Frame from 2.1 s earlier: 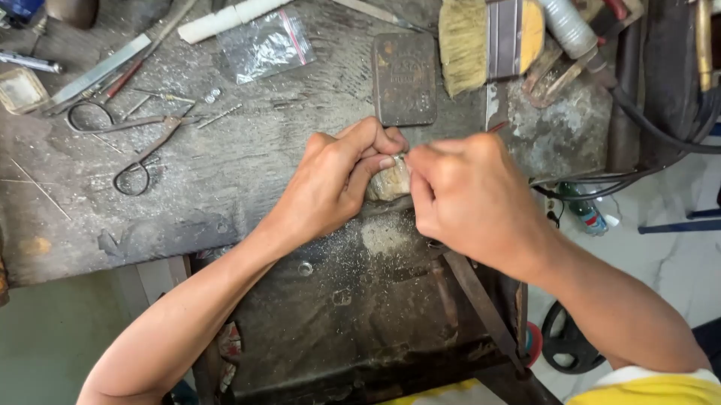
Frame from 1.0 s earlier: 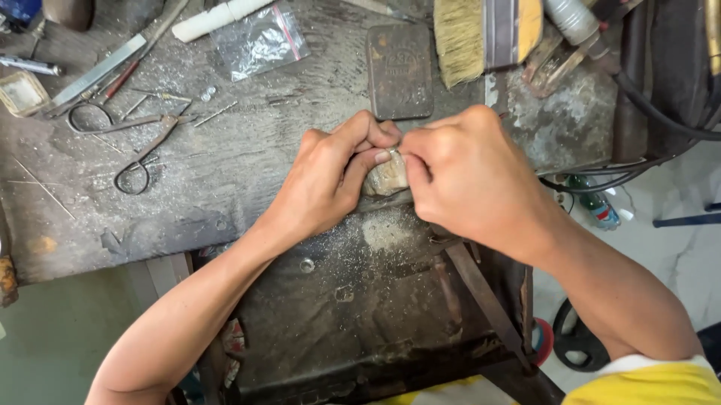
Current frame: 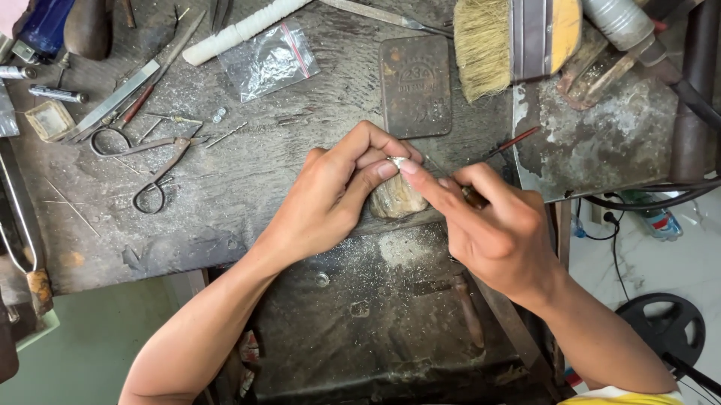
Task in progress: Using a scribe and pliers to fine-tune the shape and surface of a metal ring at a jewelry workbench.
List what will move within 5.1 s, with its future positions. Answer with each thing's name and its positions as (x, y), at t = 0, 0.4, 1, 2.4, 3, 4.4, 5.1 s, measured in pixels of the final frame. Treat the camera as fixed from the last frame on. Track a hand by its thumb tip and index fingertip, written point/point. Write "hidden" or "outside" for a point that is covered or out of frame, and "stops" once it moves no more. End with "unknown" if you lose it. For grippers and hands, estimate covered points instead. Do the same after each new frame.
small silver ring: (398, 162) (401, 166) (402, 172) stops
wooden-handled metal scribe: (469, 195) (461, 206) (452, 205) (445, 198) (449, 196) (453, 198) (449, 210)
left hand: (391, 164)/(406, 160) (392, 169)/(405, 163) (397, 176)/(402, 168) (393, 176)/(399, 172) (392, 177)/(398, 172) (390, 173)/(396, 170) (389, 173)/(396, 178)
right hand: (456, 178)/(413, 173) (433, 192)/(426, 173) (426, 186)/(414, 177) (428, 185)/(417, 191) (425, 186)/(407, 173) (427, 185)/(424, 187) (433, 184)/(431, 213)

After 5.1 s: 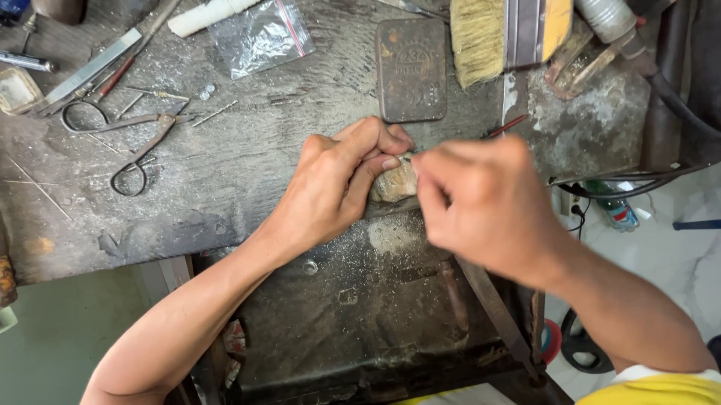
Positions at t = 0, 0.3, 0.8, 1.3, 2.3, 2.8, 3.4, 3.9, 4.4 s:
wooden-handled metal scribe: (446, 191) (454, 191) (469, 190) (466, 183) (455, 186) (454, 179) (452, 179) (452, 172) (448, 174)
left hand: (390, 153)/(396, 158) (392, 155)/(397, 157) (396, 152)/(405, 146) (398, 145)/(409, 139) (395, 159)/(400, 153) (393, 156)/(391, 157) (391, 157)/(381, 161) stops
right hand: (431, 165)/(428, 195) (428, 164)/(439, 204) (434, 155)/(420, 144) (432, 150)/(421, 140) (431, 167)/(418, 158) (428, 164)/(415, 155) (427, 165)/(414, 158) (426, 164)/(417, 164) (430, 165)/(421, 166)

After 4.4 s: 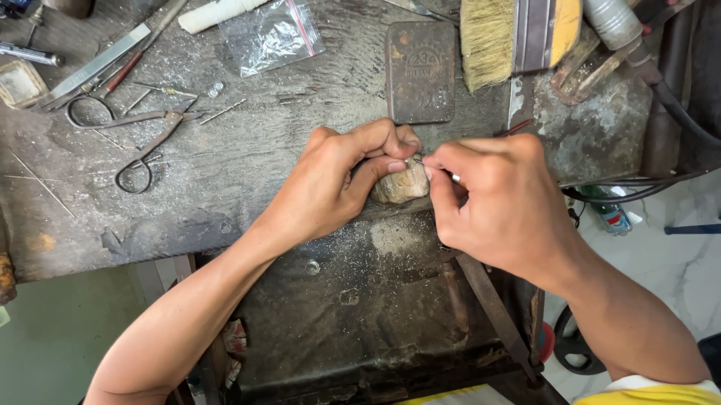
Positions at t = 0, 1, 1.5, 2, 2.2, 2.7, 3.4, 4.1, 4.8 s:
wooden-handled metal scribe: (456, 178) (457, 173) (454, 179) (455, 176) (461, 168) (456, 166) (467, 192) (458, 186) (458, 185)
left hand: (400, 161)/(389, 163) (402, 164)/(391, 168) (399, 163)/(391, 167) (399, 164)/(391, 168) (402, 162)/(393, 172) (402, 162)/(392, 169) (400, 158)/(412, 158) (404, 162)/(398, 165) (405, 163)/(390, 164)
right hand: (438, 168)/(429, 170) (441, 162)/(425, 178) (439, 165)/(424, 180) (436, 164)/(423, 180) (443, 155)/(427, 180) (443, 158)/(428, 191) (442, 177)/(426, 158) (436, 170)/(423, 165) (436, 169)/(425, 171)

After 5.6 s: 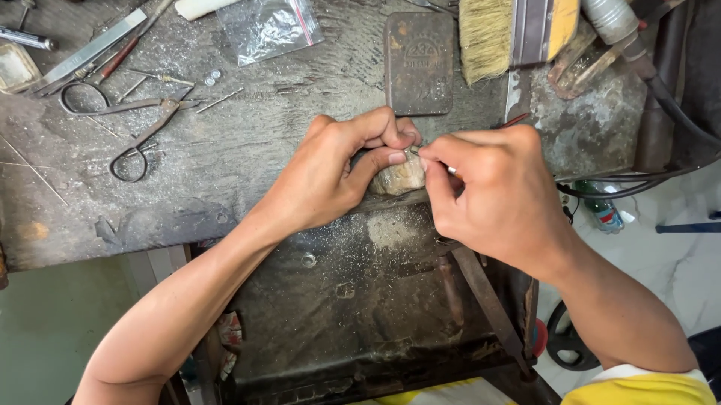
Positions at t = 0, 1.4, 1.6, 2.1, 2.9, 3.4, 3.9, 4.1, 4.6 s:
wooden-handled metal scribe: (452, 170) (457, 162) (456, 157) (457, 161) (460, 180) (456, 176) (456, 175) (455, 174) (454, 188)
right hand: (431, 160)/(423, 162) (440, 147)/(421, 170) (432, 150)/(420, 163) (435, 151)/(458, 182) (438, 166)/(421, 147) (432, 161)/(419, 149) (433, 160)/(417, 148) (432, 160)/(418, 148) (431, 161)/(427, 161)

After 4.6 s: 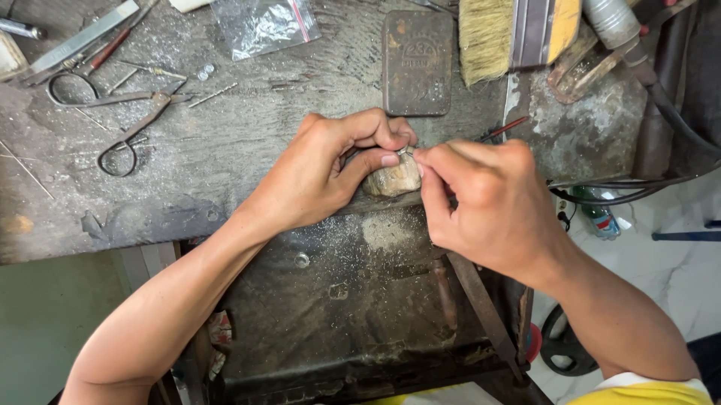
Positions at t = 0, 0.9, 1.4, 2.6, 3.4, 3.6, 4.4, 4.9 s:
wooden-handled metal scribe: (449, 191) (450, 186) hidden hidden (460, 171) (462, 182) stops
left hand: (394, 157)/(388, 155) (397, 158)/(386, 159) (395, 158)/(385, 159) (396, 159)/(388, 163) (401, 153)/(390, 158) (397, 151)/(402, 149) (400, 148)/(409, 140) (400, 148)/(409, 140)
right hand: (426, 164)/(422, 163) (431, 158)/(423, 174) (430, 163)/(446, 191) (433, 155)/(425, 182) (431, 160)/(426, 157) (435, 169)/(422, 147) (432, 169)/(415, 145) (431, 168)/(413, 144)

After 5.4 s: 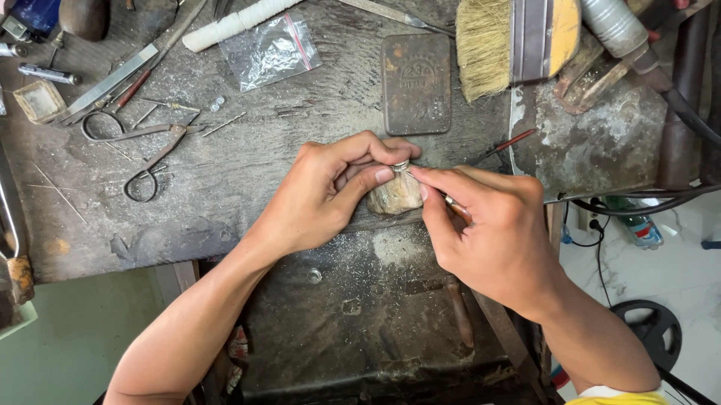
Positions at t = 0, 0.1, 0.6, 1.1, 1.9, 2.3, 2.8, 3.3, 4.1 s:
wooden-handled metal scribe: (451, 201) (452, 201) (448, 195) (448, 196) (447, 188) (444, 191) (446, 187) (453, 186) (451, 177)
left hand: (389, 173)/(401, 170) (389, 173)/(390, 173) (392, 173)/(383, 176) (395, 174)/(381, 178) (393, 174)/(376, 179) (392, 175)/(377, 177) (392, 175)/(377, 180) (391, 172)/(382, 176) (391, 174)/(381, 176)
right hand: (424, 184)/(412, 172) (430, 186)/(415, 174) (426, 182)/(418, 185) (423, 183)/(414, 181) (430, 177)/(416, 186) (424, 180)/(414, 184) (427, 174)/(411, 192) (429, 174)/(415, 181) (420, 169)/(415, 179)

